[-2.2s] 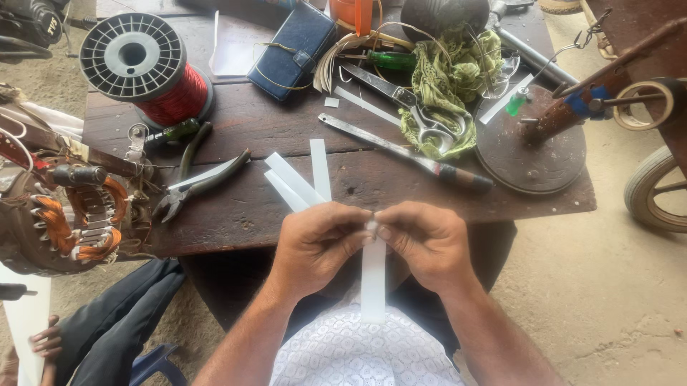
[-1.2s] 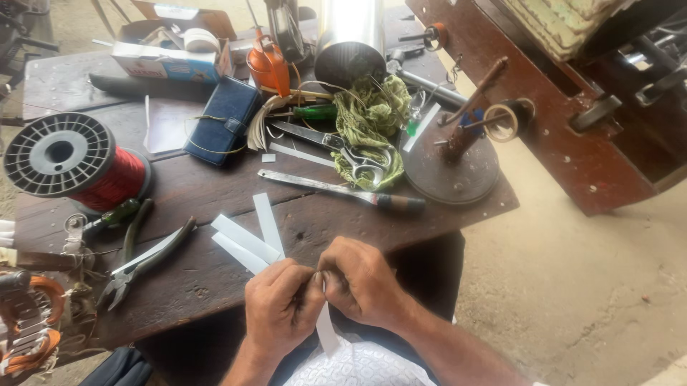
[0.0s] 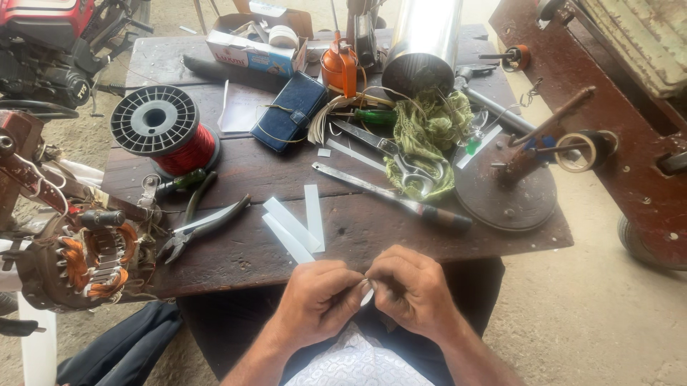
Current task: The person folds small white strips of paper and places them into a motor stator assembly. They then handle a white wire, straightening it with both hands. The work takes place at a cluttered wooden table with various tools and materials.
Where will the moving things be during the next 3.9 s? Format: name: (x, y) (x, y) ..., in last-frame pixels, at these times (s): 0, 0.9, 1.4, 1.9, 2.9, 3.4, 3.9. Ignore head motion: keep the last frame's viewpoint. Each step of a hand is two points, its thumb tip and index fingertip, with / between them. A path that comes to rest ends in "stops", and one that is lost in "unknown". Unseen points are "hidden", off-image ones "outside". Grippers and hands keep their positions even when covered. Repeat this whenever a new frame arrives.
white paper strip: (367, 295) (372, 255) (399, 249) (434, 256) hidden hidden hidden
left hand: (368, 287)/(363, 286) (355, 259)/(357, 251) (380, 251)/(381, 245) (410, 259)/(418, 250) (351, 250)/(345, 225) (347, 252)/(348, 237) (342, 250)/(345, 236)
right hand: (369, 282)/(372, 276) (385, 263)/(381, 246) (417, 263)/(416, 242) (459, 275)/(461, 263) outside outside outside

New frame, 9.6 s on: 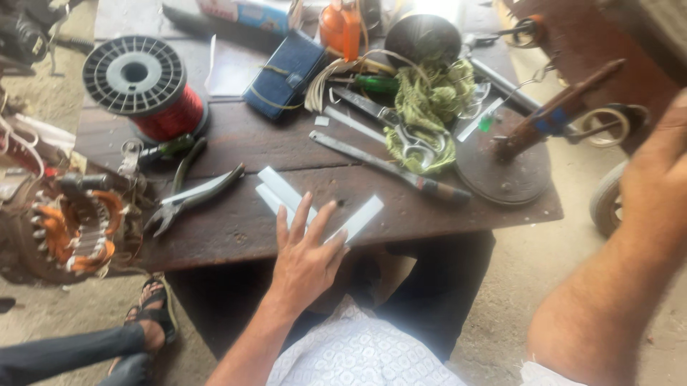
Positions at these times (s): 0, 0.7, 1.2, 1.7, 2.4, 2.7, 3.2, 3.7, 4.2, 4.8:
white paper strip: (355, 224) (372, 251) (371, 285) (364, 314) (377, 315) (375, 312) (375, 319) (366, 319) (368, 306) (366, 328)
left hand: (343, 252)/(343, 235) (352, 277)/(353, 277) (369, 314)/(367, 313) (363, 277)/(367, 264) (368, 276)/(370, 268) (369, 280)/(370, 266) (372, 279)/(371, 273) (373, 279)/(364, 284) (370, 273)/(371, 277) (373, 292)/(373, 298)

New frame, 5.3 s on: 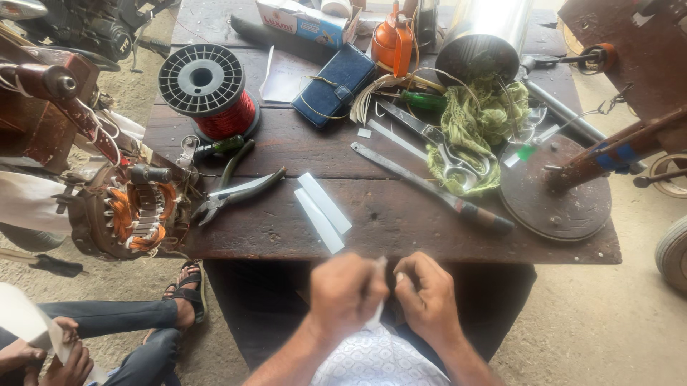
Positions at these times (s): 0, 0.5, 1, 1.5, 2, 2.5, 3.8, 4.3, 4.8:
white paper strip: (378, 309) (402, 269) (385, 306) (391, 314) (386, 316) (381, 321) (363, 335) (386, 284) (381, 258)
left hand: (381, 268)/(378, 273) (390, 303)/(406, 287) (376, 270)/(382, 264) (382, 278)/(385, 269) (383, 281)/(384, 274) (380, 290)/(378, 282) (381, 309)/(381, 302) (381, 283)/(374, 292) (379, 259)/(383, 256)
right hand: (401, 275)/(399, 277) (412, 253)/(413, 235) (392, 275)/(386, 253) (399, 278)/(392, 266) (395, 280)/(390, 270) (397, 285)/(394, 276) (396, 295)/(392, 290) (397, 277)/(392, 273) (391, 266)/(390, 251)

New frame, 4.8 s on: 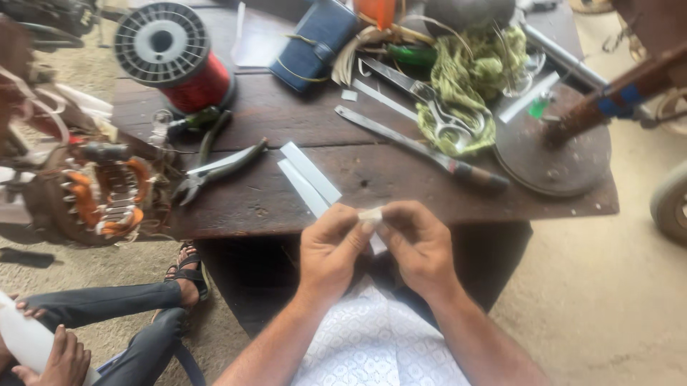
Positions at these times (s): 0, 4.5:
left hand: (370, 223)/(374, 220) (339, 217)/(343, 200)

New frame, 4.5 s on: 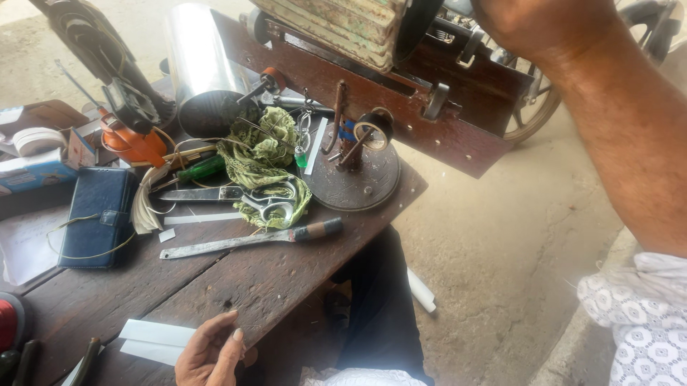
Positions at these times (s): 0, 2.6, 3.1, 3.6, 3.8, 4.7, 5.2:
ribbed green motor stator on brown swivel stand: hidden hidden (389, 15) outside outside (369, 10) (340, 12)
left hand: (237, 337)/(232, 318) (244, 340)/(238, 320) (244, 345)/(239, 324) (237, 346)/(236, 326) (237, 345)/(237, 324) (246, 343)/(244, 323) (252, 357)/(247, 338)

